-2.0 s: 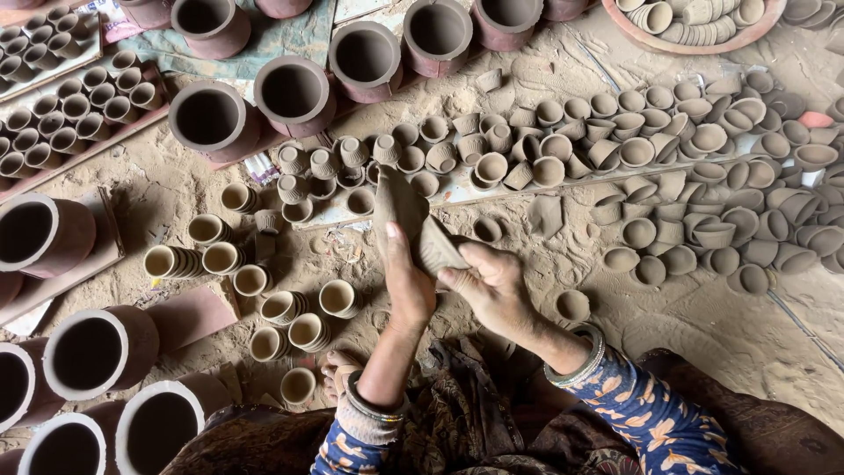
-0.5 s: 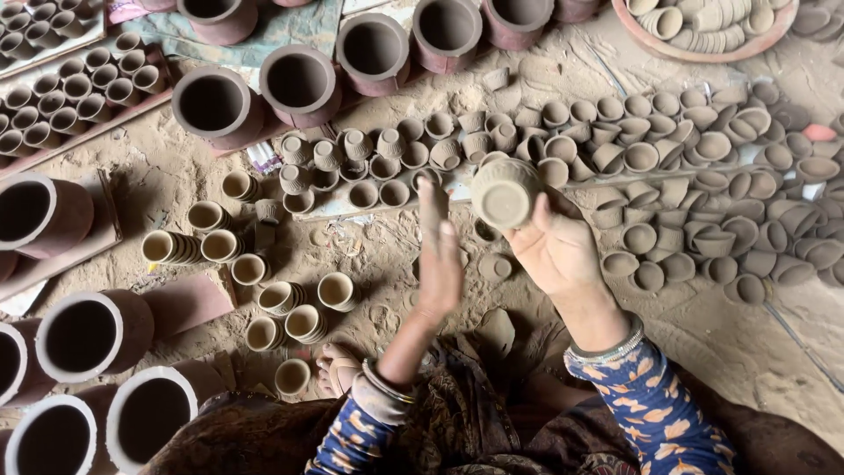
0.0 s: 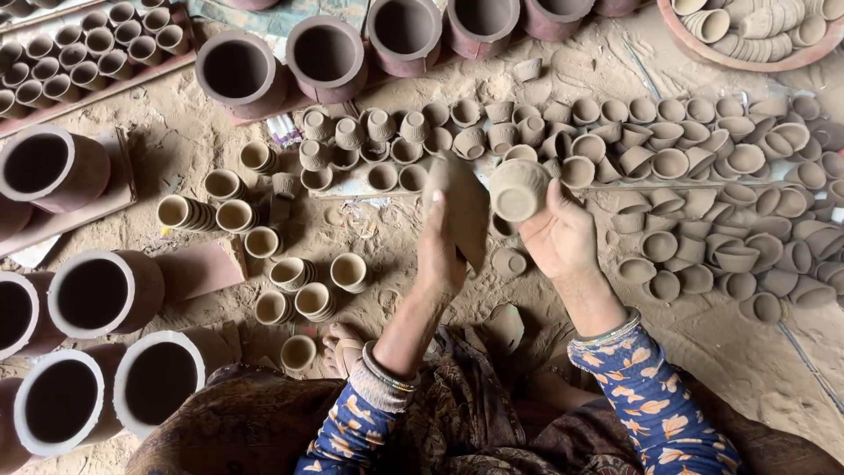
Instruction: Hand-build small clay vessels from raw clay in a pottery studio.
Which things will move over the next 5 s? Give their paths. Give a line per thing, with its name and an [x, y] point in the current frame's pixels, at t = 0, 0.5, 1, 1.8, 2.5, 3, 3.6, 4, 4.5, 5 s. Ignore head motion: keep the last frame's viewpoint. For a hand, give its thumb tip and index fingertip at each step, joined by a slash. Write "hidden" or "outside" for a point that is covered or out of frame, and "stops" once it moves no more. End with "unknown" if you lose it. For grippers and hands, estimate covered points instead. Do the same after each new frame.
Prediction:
flat clay-coated slab: [460, 208] [456, 194] [456, 190] [446, 195] [491, 232] [331, 177] [273, 203] [293, 184] [364, 202] [376, 195]
small ribbed clay cup: [518, 190] [493, 206] [492, 205] [489, 209] [523, 227] [493, 186] [408, 261] [398, 252] hidden hidden
left hand: [433, 196]/[447, 184] [430, 186]/[471, 173] [450, 192]/[463, 159] [456, 213]/[441, 163] [511, 245]/[489, 188] [300, 172]/[296, 141] [237, 210]/[253, 183] [256, 183]/[263, 158] [339, 181]/[346, 150] [349, 178]/[359, 168]
right hand: [557, 181]/[529, 167] [509, 226]/[500, 210] [503, 229]/[495, 214] [492, 239]/[492, 238] [500, 224]/[493, 216] [493, 209]/[492, 207] [416, 267]/[418, 268] [444, 228]/[441, 227] [463, 204]/[468, 194] [451, 204]/[449, 180]

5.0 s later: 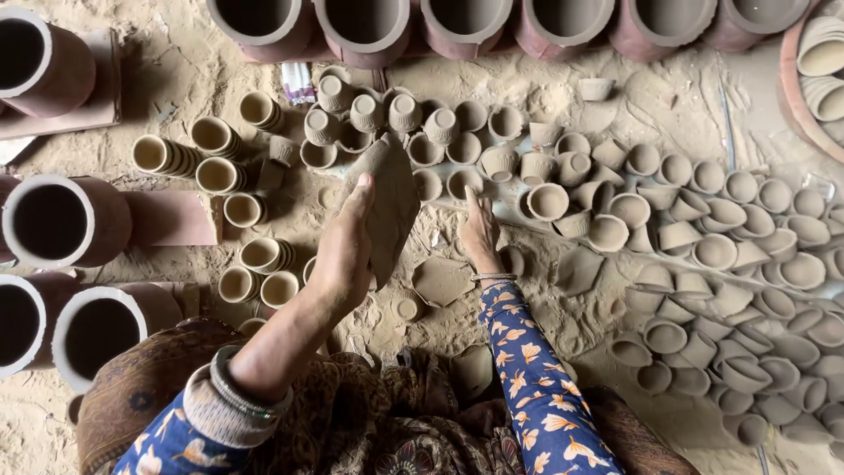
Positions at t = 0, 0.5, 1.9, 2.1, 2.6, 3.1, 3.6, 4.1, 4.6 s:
flat clay-coated slab: [388, 205] [398, 194] [360, 211] [351, 201] [442, 290] [428, 229] [423, 259] [428, 314] [407, 262]
small ribbed clay cup: [464, 185] [451, 182] [503, 243] [495, 236] hidden hidden hidden hidden [429, 310]
left hand: [362, 182]/[376, 167] [381, 169]/[388, 147] [331, 193]/[344, 161] [364, 209]/[352, 152] [463, 340]/[519, 311] [433, 220]/[442, 182] [435, 279]/[460, 232] [477, 354]/[501, 307] [417, 233]/[424, 189]
right hand: [464, 214]/[468, 188] [470, 190]/[449, 197] [558, 178]/[502, 186] [539, 178]/[499, 179] [483, 211]/[460, 208] [440, 245]/[438, 247] [417, 261]/[414, 268] [424, 261]/[406, 276] [410, 284]/[414, 269]

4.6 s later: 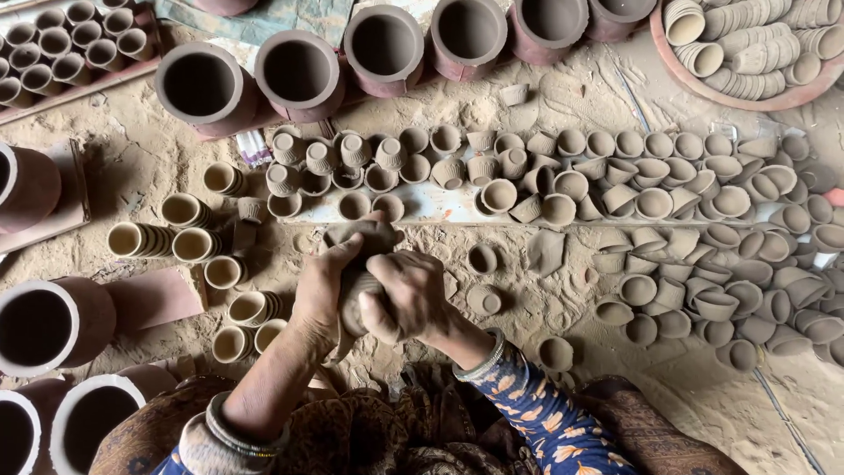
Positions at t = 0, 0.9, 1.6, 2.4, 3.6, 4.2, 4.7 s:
flat clay-coated slab: [360, 270] [407, 255] [381, 259] [335, 255] [324, 243] [326, 257] [377, 294]
small ribbed clay cup: [365, 301] hidden hidden [444, 254] [457, 219] [440, 210] [435, 241]
left hand: [362, 241]/[363, 200] [415, 242]/[421, 195] [381, 233]/[389, 191] [327, 220]/[340, 209] [323, 237]/[320, 195] [335, 253]/[334, 197] [427, 290]/[440, 256]
right hand: [366, 290]/[373, 278] [392, 291]/[397, 286] [390, 287]/[378, 265] [450, 229]/[400, 255] [485, 167]/[422, 208] [471, 172]/[438, 184] [444, 216]/[421, 213]

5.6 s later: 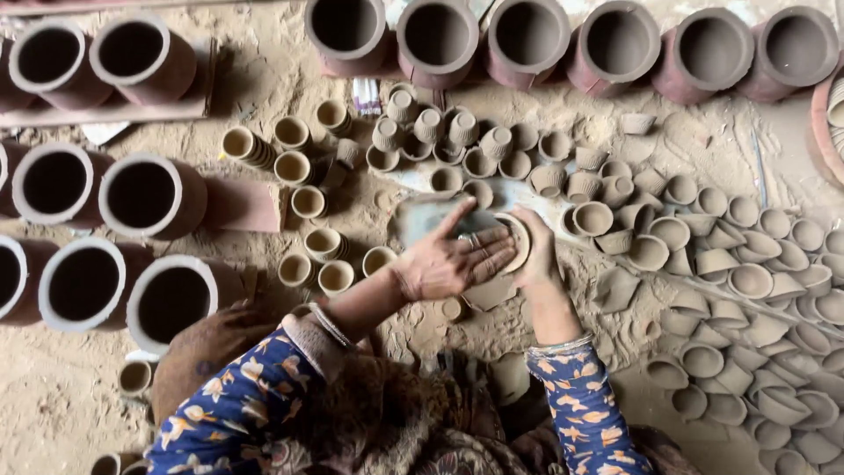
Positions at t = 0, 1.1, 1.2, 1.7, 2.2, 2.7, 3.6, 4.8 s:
flat clay-coated slab: [442, 228] [441, 209] [430, 197] [353, 153] [462, 203] [398, 181] [417, 198] [464, 234]
small ribbed clay cup: [514, 243] [517, 233] [504, 224] [600, 168] [481, 187] [537, 193] [556, 222] [527, 217]
left hand: [481, 266]/[517, 247] [481, 259]/[516, 233] [475, 262]/[514, 231] [384, 155]/[362, 122] [429, 171]/[427, 146] [409, 163]/[408, 125] [403, 195]/[421, 160] [505, 245]/[492, 188]
right hand: [526, 205]/[505, 211] [521, 194]/[506, 216] [520, 188]/[497, 208] [575, 169]/[589, 148] [527, 181]/[534, 175] [515, 197]/[523, 184] [597, 188]/[541, 192] [546, 214]/[537, 185]

